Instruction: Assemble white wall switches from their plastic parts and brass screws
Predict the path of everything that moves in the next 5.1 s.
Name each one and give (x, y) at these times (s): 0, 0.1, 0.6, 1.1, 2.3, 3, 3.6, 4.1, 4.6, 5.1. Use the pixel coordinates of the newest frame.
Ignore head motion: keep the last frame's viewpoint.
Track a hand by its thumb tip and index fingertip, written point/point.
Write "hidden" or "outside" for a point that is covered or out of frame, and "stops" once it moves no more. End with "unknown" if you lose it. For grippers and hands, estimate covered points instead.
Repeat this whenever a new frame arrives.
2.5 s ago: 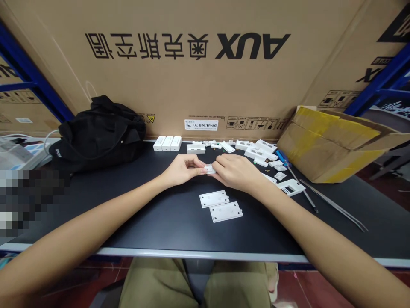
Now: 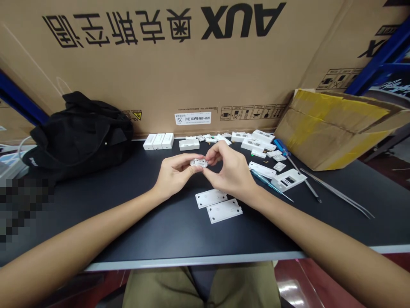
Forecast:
small white switch module: (199, 163) (199, 164) (199, 165) (195, 164) (196, 164) (195, 163) (195, 161) (205, 163) (218, 174) (224, 175)
left hand: (203, 168)/(204, 158) (203, 169)/(205, 159) (204, 170)/(205, 161) (202, 168)/(204, 159) (202, 170)/(202, 160) (205, 169)/(202, 159) (203, 167)/(201, 157) (204, 171)/(203, 157) (199, 199)/(207, 176) (199, 197)/(205, 190)
right hand: (206, 166)/(211, 162) (205, 167)/(211, 161) (203, 168)/(211, 163) (204, 167)/(211, 167) (204, 168)/(208, 172) (208, 165)/(207, 172) (205, 163)/(207, 166) (205, 168)/(202, 163) (223, 176)/(215, 173) (229, 178)/(220, 176)

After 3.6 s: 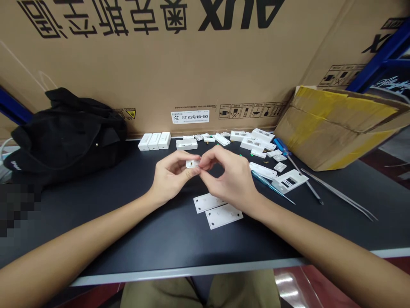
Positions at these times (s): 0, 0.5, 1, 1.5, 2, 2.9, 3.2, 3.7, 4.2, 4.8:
small white switch module: (192, 163) (203, 165) (217, 176) (223, 176) (227, 173) (211, 180) (209, 181) (209, 182) stops
white base plate with holes: (208, 202) (208, 202) (209, 201) (209, 199) (199, 198) (210, 186) stops
left hand: (201, 170)/(199, 159) (202, 174)/(201, 158) (197, 203)/(205, 179) (197, 201)/(203, 193) (195, 182)/(205, 187) (203, 193)/(199, 187) (203, 194)/(201, 187) (204, 194)/(203, 182) (204, 193)/(199, 186) (203, 193)/(202, 182)
right hand: (203, 166)/(205, 170) (204, 171)/(200, 165) (222, 178)/(214, 175) (229, 180)/(219, 178) (231, 176)/(224, 174) (212, 185)/(209, 182) (210, 187)/(209, 184) (211, 186)/(212, 185) (213, 187)/(217, 185) (214, 166)/(215, 167)

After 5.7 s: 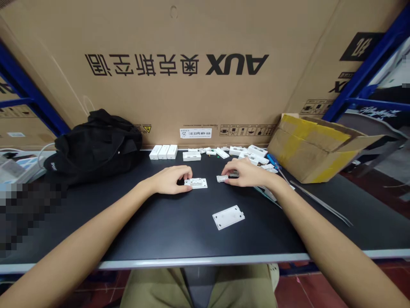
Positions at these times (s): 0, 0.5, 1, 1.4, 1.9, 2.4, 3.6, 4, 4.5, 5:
small white switch module: (197, 181) (196, 177) (193, 172) (193, 171) (190, 182) (202, 182) stops
white base plate with holes: (196, 183) (196, 178) (192, 173) (192, 173) (190, 184) (201, 184) stops
white switch housing: (192, 156) (192, 156) (192, 156) (192, 156) (192, 156) (192, 156) (188, 160) (188, 165) (200, 158) (204, 153)
left hand: (190, 188)/(188, 181) (188, 182)/(186, 176) (185, 175)/(185, 173) (185, 173)/(183, 174) (187, 174)/(185, 176) (193, 180)/(191, 181) (185, 168)/(186, 160) (184, 168)/(187, 163) (198, 159)/(203, 154) (205, 152)/(207, 149)
right hand: (226, 181)/(223, 178) (232, 167)/(232, 169) (235, 168)/(236, 170) (235, 168)/(236, 171) (234, 169)/(235, 171) (230, 173)/(226, 171) (235, 165)/(234, 167) (236, 167)/(233, 167) (217, 156)/(215, 152) (219, 153)/(216, 149)

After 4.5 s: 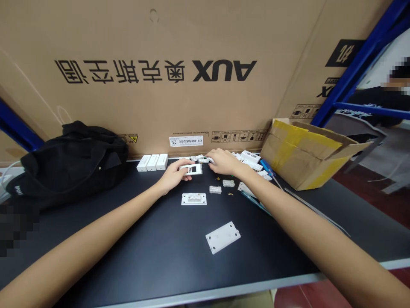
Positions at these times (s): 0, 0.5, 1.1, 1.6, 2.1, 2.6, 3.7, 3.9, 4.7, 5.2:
white switch housing: (191, 169) (194, 163) (202, 167) (201, 168) (204, 170) (206, 174) stops
white rectangular rocker cover: hidden (208, 159) (222, 166) (219, 163) (217, 167) (215, 169) (208, 172) stops
left hand: (189, 170)/(194, 164) (196, 163)/(199, 158) (204, 163)/(200, 165) (202, 162)/(203, 164) (206, 171)/(208, 166) (206, 166)/(208, 170) (207, 167)/(208, 171) (207, 167)/(208, 171) (208, 172)/(208, 171) (210, 176)/(207, 172)
right hand: (209, 165)/(208, 160) (211, 162)/(208, 157) (220, 167)/(227, 165) (216, 169)/(221, 162) (216, 172)/(219, 167) (217, 170)/(217, 169) (216, 174)/(210, 173) (216, 175)/(210, 174) (216, 177)/(211, 176) (211, 176)/(214, 172)

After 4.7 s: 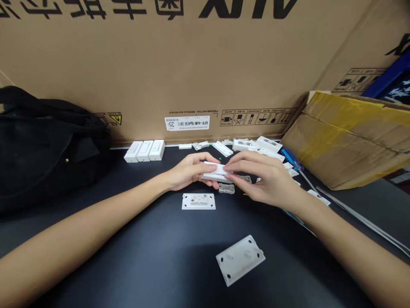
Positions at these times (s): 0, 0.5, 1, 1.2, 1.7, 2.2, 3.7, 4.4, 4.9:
white switch housing: (217, 174) (220, 172) (221, 174) (221, 172) (217, 163) (205, 165) (221, 162) (222, 164) (222, 168)
white rectangular rocker cover: (218, 169) (220, 169) (221, 170) (221, 168) (217, 161) (205, 163) (221, 159) (222, 161) (222, 164)
left hand: (219, 168)/(218, 166) (221, 174)/(217, 166) (220, 179)/(217, 168) (221, 179)/(216, 167) (217, 171)/(212, 156) (217, 160)/(214, 158) (223, 171)/(218, 167) (226, 173)/(210, 172) (223, 174)/(208, 172)
right hand: (231, 176)/(224, 174) (223, 174)/(226, 166) (223, 178)/(227, 169) (224, 177)/(227, 169) (259, 163)/(256, 164) (252, 168)/(244, 166) (234, 170)/(235, 156) (233, 172)/(234, 159) (230, 174)/(235, 162)

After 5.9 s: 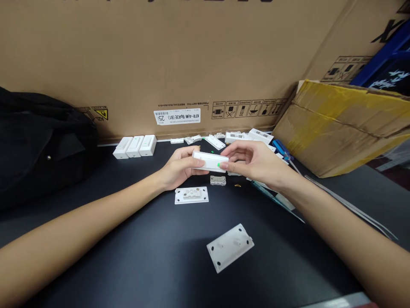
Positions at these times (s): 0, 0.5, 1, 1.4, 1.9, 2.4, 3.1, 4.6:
tiny green indicator piece: (219, 165) (218, 164) hidden hidden hidden hidden (212, 169) (211, 167)
left hand: (207, 163)/(193, 162) (207, 161)/(194, 161) (215, 167)/(201, 157) (215, 167)/(200, 158) (214, 167)/(200, 157) (213, 171)/(198, 159) stops
right hand: (217, 170)/(222, 160) (218, 172)/(222, 159) (213, 175)/(224, 160) (212, 173)/(222, 161) (213, 172)/(222, 161) (211, 175)/(224, 163) (210, 174)/(224, 162) (212, 171)/(219, 165)

